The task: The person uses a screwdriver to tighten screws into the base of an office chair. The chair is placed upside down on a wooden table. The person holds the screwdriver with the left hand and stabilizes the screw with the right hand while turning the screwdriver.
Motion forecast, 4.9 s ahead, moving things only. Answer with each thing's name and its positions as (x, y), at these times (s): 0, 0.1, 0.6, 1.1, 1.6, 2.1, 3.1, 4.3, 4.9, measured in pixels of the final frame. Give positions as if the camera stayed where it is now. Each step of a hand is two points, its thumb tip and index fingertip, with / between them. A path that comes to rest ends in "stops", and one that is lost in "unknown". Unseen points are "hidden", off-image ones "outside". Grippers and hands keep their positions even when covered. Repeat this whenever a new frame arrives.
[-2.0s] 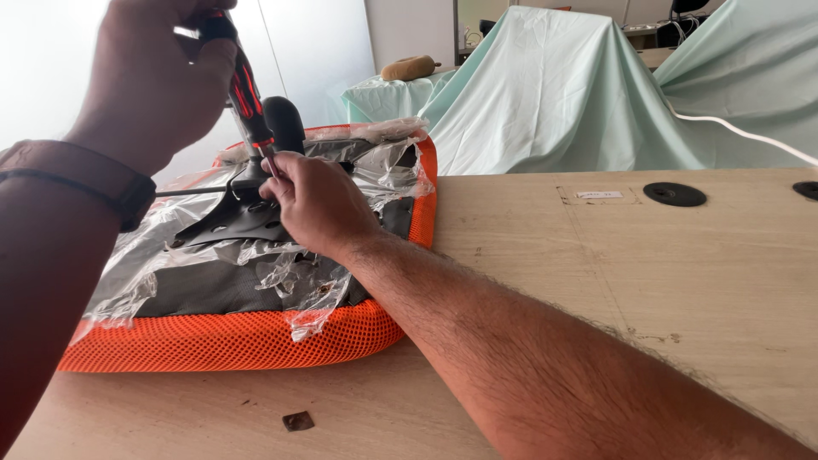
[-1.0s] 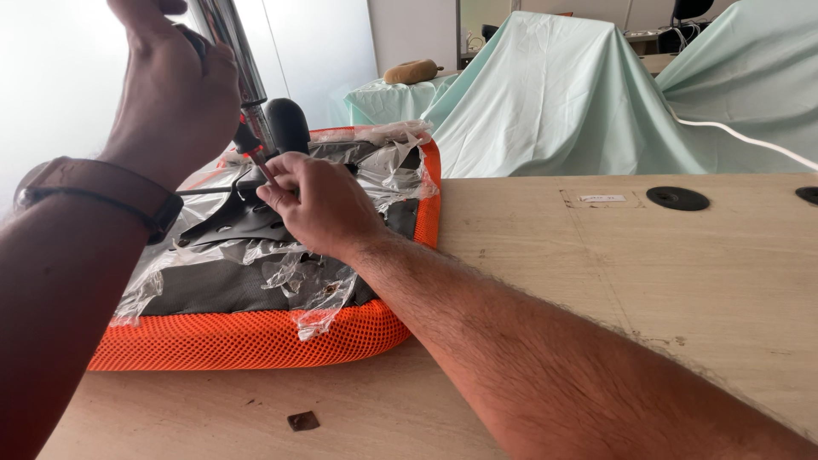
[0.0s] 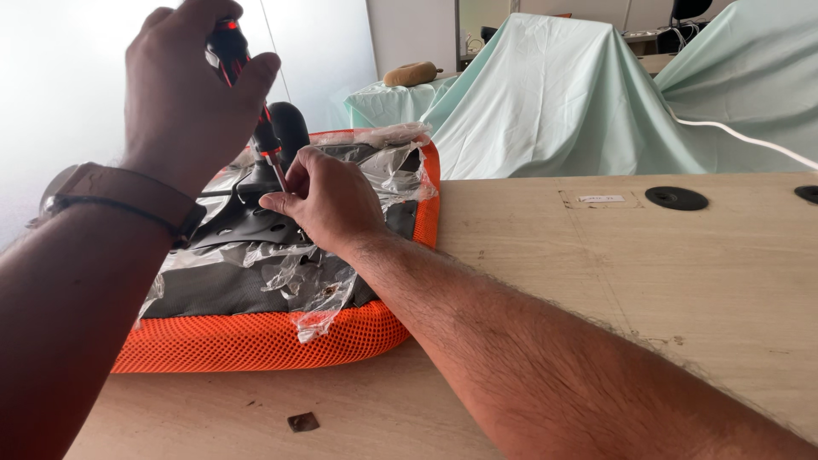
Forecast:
red and black screwdriver: (259, 121) (257, 118) (252, 117) (263, 112) (257, 111) (249, 113) (258, 138) (258, 128) (261, 134)
left hand: (261, 64)/(230, 19) (255, 63)/(235, 25) (236, 54)/(228, 36) (255, 58)/(241, 16) (240, 33)/(236, 15) (249, 47)/(221, 27) (275, 77)/(242, 19) (248, 60)/(227, 37) (270, 69)/(227, 10)
right hand: (261, 201)/(290, 189) (253, 187)/(271, 181) (266, 198)/(291, 194) (267, 194)/(288, 196) (269, 180)/(271, 187) (268, 183)/(266, 180) (267, 199)/(283, 200) (270, 189)/(269, 192) (271, 189)/(271, 193)

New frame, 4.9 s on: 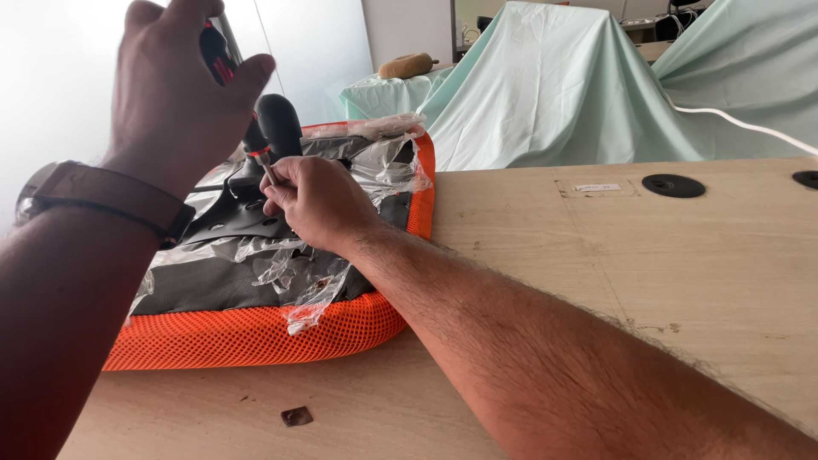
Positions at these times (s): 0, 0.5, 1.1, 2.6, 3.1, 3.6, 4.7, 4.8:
red and black screwdriver: (252, 133) (251, 119) (245, 136) (255, 118) (290, 111) (248, 118) (237, 127) (236, 123)
left hand: (258, 66)/(213, 6) (243, 60)/(220, 24) (233, 73)/(179, 3) (242, 61)/(227, 6) (291, 78)/outside (261, 62)/(222, 31) (228, 52)/(202, 43) (225, 40)/(213, 11)
right hand: (264, 188)/(264, 192) (260, 179)/(257, 187) (263, 184)/(262, 188) (264, 198)/(283, 202) (265, 190)/(293, 191) (257, 202)/(282, 195) (254, 199)/(264, 194) (255, 194)/(274, 179)

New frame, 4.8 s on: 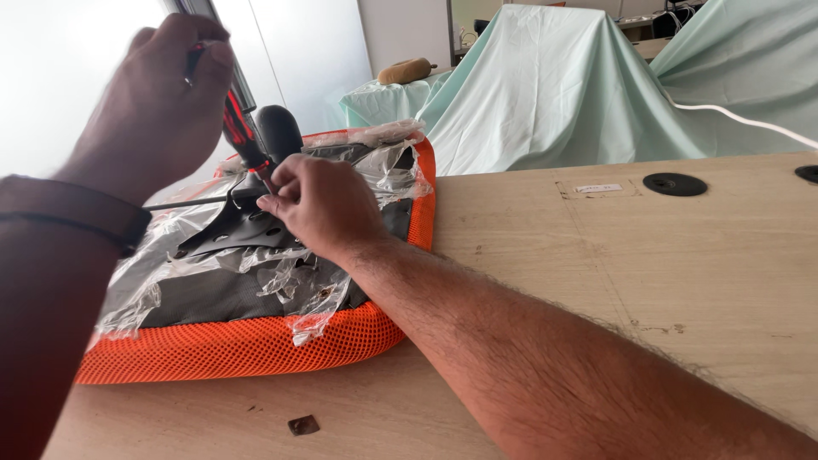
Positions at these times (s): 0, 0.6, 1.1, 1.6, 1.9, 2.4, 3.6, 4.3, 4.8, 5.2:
left hand: (229, 56)/(217, 29) (248, 55)/(266, 30) (232, 58)/(256, 13) (235, 57)/(246, 17) (244, 79)/(219, 45) (226, 71)/(208, 39) (217, 66)/outside (232, 67)/(187, 48) (244, 87)/(230, 45) (216, 54)/(231, 56)
right hand: (260, 204)/(278, 188) (252, 199)/(277, 191) (260, 189)/(267, 193) (260, 199)/(274, 204) (259, 212)/(283, 194) (255, 209)/(272, 190) (260, 195)/(267, 196) (257, 201)/(281, 196) stops

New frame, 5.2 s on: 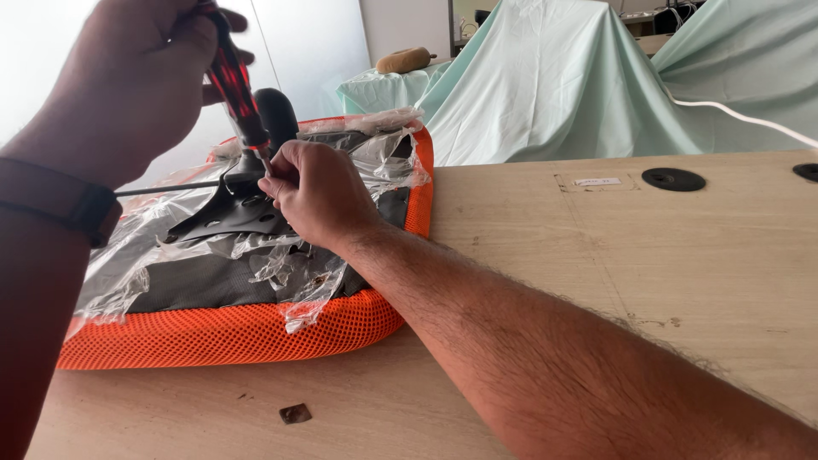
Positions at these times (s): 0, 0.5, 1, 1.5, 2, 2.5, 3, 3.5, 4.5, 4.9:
red and black screwdriver: (242, 105) (245, 109) (254, 110) (257, 109) (255, 103) (248, 112) (235, 121) (242, 135) (247, 132) (236, 149)
left hand: (211, 27)/(227, 30) (222, 23)/(234, 30) (220, 19)/(240, 36) (241, 26)/(258, 11) (224, 35)/(241, 20) (245, 45)/(223, 35) (227, 20)/(206, 29) (245, 53)/(218, 63) (256, 72)/(229, 21) (222, 63)/(210, 34)
right hand: (261, 184)/(274, 186) (260, 188)/(283, 190) (249, 191)/(280, 181) (259, 178)/(273, 183) (263, 174)/(275, 183) (256, 189)/(279, 182) (256, 196)/(276, 189) (283, 191)/(275, 202) (278, 222)/(296, 205) (285, 235)/(278, 224)

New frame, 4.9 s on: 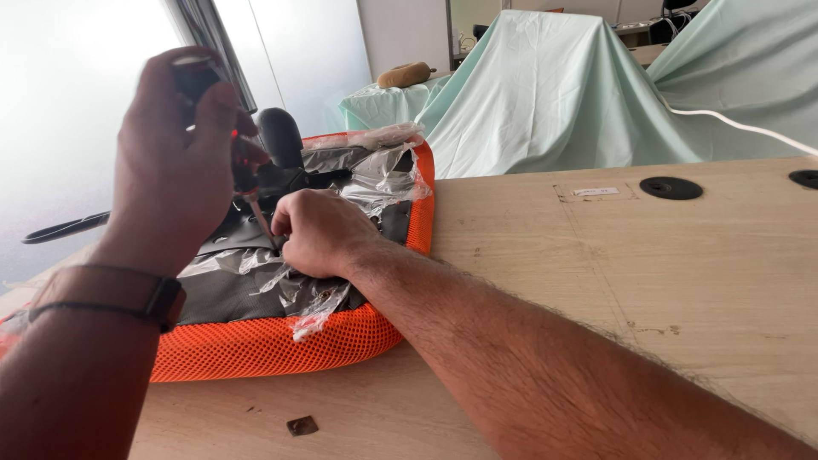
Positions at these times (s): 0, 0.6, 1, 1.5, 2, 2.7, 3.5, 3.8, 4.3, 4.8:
red and black screwdriver: (240, 169) (213, 180) (212, 176) (216, 177) (218, 177) (217, 178) (216, 179) (210, 149) (230, 131) (229, 130)
left hand: (226, 88)/(215, 61) (176, 105)/(159, 88) (170, 98)/(150, 81) (177, 96)/(158, 80) (182, 102)/(164, 85) (182, 100)/(161, 81) (181, 104)/(161, 84) (161, 75)/(139, 59) (205, 55)/(186, 40) (201, 59)/(179, 22)
right hand: (289, 248)/(282, 238) (291, 252)/(281, 241) (284, 236)/(285, 237) (281, 241)/(296, 237) (279, 243)/(307, 234) (287, 249)/(272, 235) (284, 248)/(310, 230) (292, 253)/(289, 248) (279, 239)/(294, 227) (289, 234)/(291, 230)

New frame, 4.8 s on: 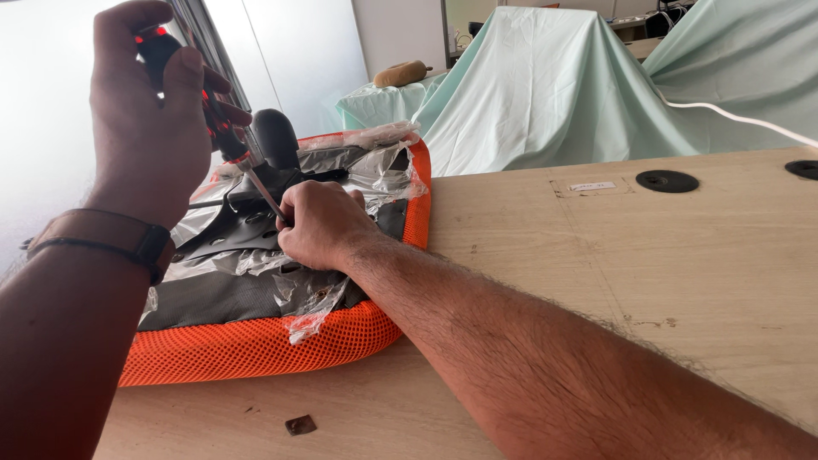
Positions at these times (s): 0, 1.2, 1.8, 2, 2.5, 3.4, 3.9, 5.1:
red and black screwdriver: (221, 130) (225, 120) (223, 118) (225, 119) (229, 117) (222, 127) (225, 135) (242, 119)
left hand: (190, 58)/(167, 21) (215, 36)/(176, 20) (221, 54)/(201, 35) (207, 33)/(195, 34) (201, 29)/(211, 33) (206, 32)/(189, 47) (218, 44)/(187, 41) (222, 48)/(241, 52)
right hand: (284, 235)/(286, 231) (267, 229)/(277, 213) (274, 216)/(273, 215) (264, 224)/(273, 201) (275, 211)/(270, 211) (274, 208)/(268, 208) (262, 216)/(273, 201) (265, 196)/(260, 192)

